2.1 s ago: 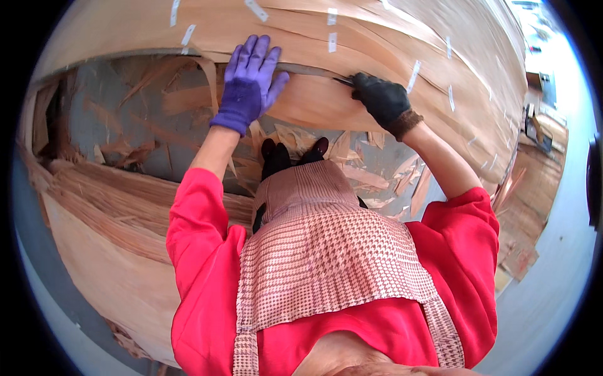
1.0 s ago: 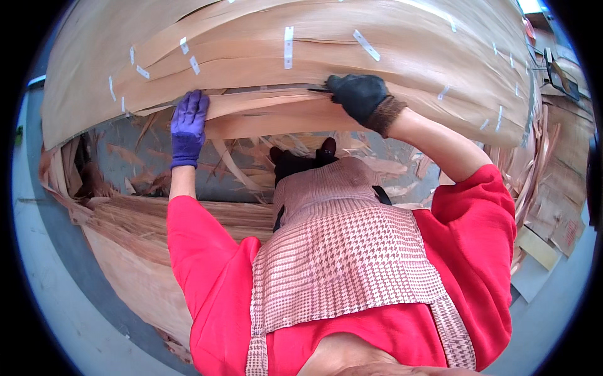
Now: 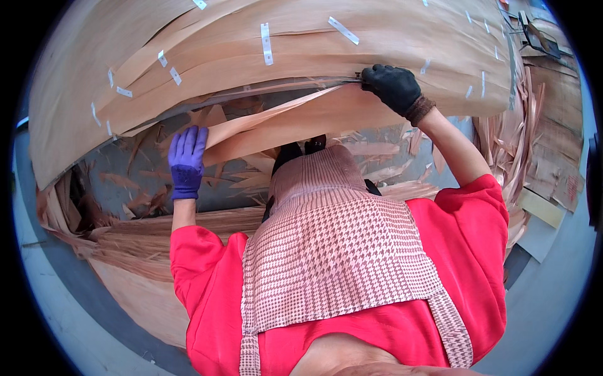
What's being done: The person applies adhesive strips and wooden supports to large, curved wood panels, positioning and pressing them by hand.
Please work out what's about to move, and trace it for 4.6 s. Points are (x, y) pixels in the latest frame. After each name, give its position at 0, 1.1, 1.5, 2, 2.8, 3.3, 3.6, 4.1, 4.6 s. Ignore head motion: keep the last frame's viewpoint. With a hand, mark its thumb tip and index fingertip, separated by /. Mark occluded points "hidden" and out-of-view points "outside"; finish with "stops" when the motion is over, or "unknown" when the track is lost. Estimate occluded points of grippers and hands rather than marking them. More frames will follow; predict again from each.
small knife with wooden handle: (360, 78) (454, 92) (449, 91) (481, 99) (490, 105) (495, 108) (473, 122) (382, 74) (202, 131)
long narrow veneer strip: (297, 120) (306, 112) (286, 98) (286, 98) (286, 98) (286, 98) (286, 98) (286, 98) hidden
left hand: (196, 148)/(204, 127) (163, 158)/(158, 134) (425, 91)/(440, 78) (418, 91)/(435, 82) (366, 60)/(356, 35) (276, 28)/(259, 8) (218, 29)/(204, 17) (153, 101)/(139, 92) (229, 133)/(209, 95)
right hand: (368, 86)/(368, 79) (459, 97)/(460, 91) (457, 93)/(455, 90) (487, 102)/(487, 98) (503, 140)/(508, 132) (491, 115)/(495, 106) (468, 133)/(471, 121) (382, 85)/(381, 75) (206, 140)/(183, 130)

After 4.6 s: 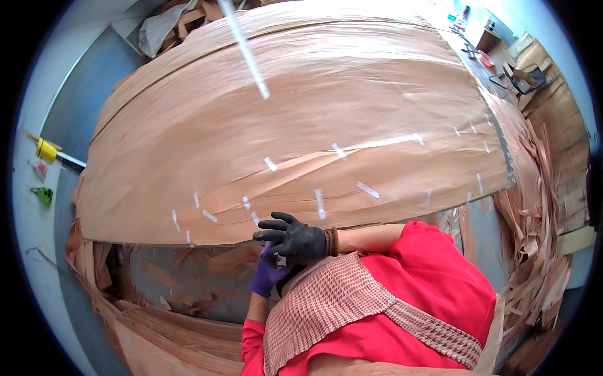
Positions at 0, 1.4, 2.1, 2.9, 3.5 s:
small knife with wooden handle: (280, 259) (330, 161) (302, 207) (342, 180) (366, 163)
large wood veneer sheet: (292, 122) (221, 159) (248, 153) (240, 155) (222, 161)
long thin bamboo stick: (254, 35) (171, 82) (187, 70) (192, 77) (171, 116)
left hand: (295, 262)/(280, 234) (185, 201)/(175, 189) (177, 227)/(169, 213) (173, 217)/(164, 202) (171, 197)/(162, 187)
right hand: (282, 265)/(267, 257) (332, 163)/(333, 146) (310, 204)/(313, 184) (360, 193)/(363, 178) (369, 166)/(370, 152)

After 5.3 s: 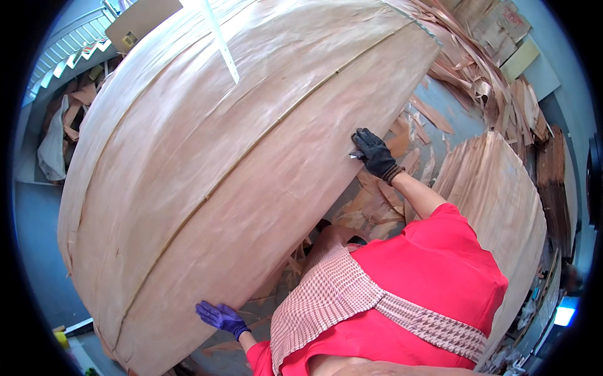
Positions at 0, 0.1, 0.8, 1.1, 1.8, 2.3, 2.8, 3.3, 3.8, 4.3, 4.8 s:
small knife with wooden handle: (356, 155) (357, 151) outside outside outside (390, 28) (397, 17) (397, 33) (407, 25) (383, 15) (387, 17)
large wood veneer sheet: (231, 169) (229, 164) (296, 102) stops
long thin bamboo stick: (217, 186) (215, 185) (378, 42) stops
white perforated tape strip: (221, 42) (221, 42) (221, 42) (190, 2) outside (358, 44) (390, 41) (392, 56) (400, 46) (378, 34) (383, 41)
left hand: (218, 303)/(201, 300) (219, 302)/(202, 299) (93, 227)/(89, 205) unknown
right hand: (357, 153)/(356, 136) (358, 149)/(356, 134) outside outside outside (373, 14)/(370, 20) (388, 9)/(381, 10) (386, 27)/(383, 29) (396, 23)/(397, 26) (372, 7)/(370, 9) (379, 15)/(381, 17)

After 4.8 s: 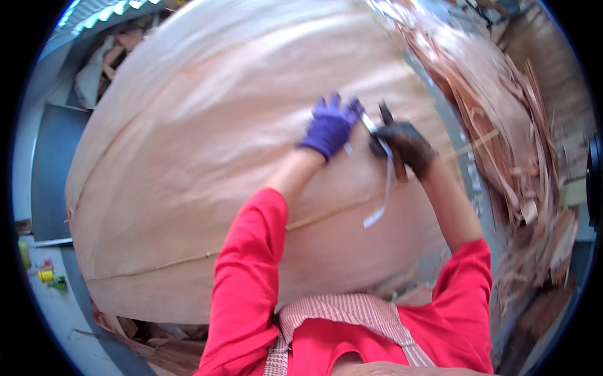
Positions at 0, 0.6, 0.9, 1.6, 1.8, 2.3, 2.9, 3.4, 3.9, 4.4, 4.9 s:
small knife with wooden handle: (393, 141) (457, 162) (395, 183) (329, 162) (336, 163) (359, 164) (348, 180) (417, 183) (201, 316) (136, 316) (115, 313)
white perforated tape strip: (387, 158) (440, 151) (377, 170) (326, 171) (332, 169) (348, 160) (336, 176) (393, 146) (191, 300) (135, 310) (118, 313)
left hand: (351, 119)/(362, 106) (374, 144)/(378, 134) (294, 167)/(297, 151) (286, 153)/(296, 133) (287, 154)/(296, 134) (261, 146)/(270, 127) (304, 171)/(306, 155) (294, 204)/(291, 195) (181, 333)/(172, 327) (158, 341)/(152, 338) (133, 332)/(128, 330)
right hand: (379, 130)/(380, 137) (436, 143)/(434, 144) (372, 164)/(371, 161) (306, 148)/(307, 152) (310, 156)/(314, 157) (333, 149)/(336, 149) (328, 175)/(333, 178) (396, 167)/(405, 133) (194, 314)/(192, 305) (135, 317)/(135, 315) (115, 317)/(116, 316)

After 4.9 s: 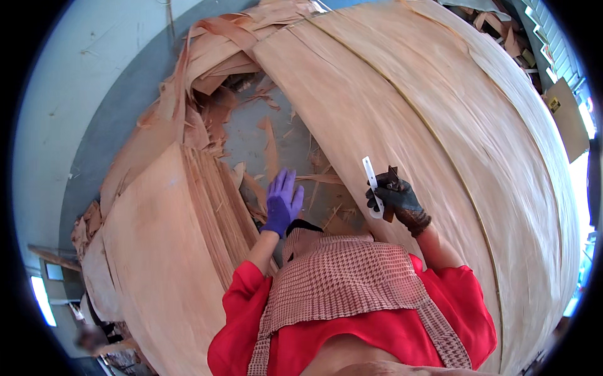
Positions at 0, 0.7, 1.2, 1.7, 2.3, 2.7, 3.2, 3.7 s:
small knife with wooden handle: (391, 195) (334, 110) (329, 72) (323, 87) (336, 97) (285, 69) (277, 45) (287, 44)
white perforated tape strip: (372, 183) (331, 99) (326, 65) (321, 83) (332, 95) (289, 66) (280, 41) (292, 37)
left hand: (300, 189)/(292, 171) (305, 99)/(311, 88) (316, 78)/(322, 73) (321, 78)/(333, 74) (322, 80)/(333, 76) (267, 59)/(274, 57) (286, 41)/(296, 35) (287, 38)/(295, 31)
right hand: (377, 191)/(371, 184) (330, 96)/(332, 101) (327, 60)/(328, 63) (324, 78)/(323, 82) (329, 97)/(330, 100) (288, 64)/(290, 68) (283, 37)/(285, 41) (293, 36)/(293, 38)

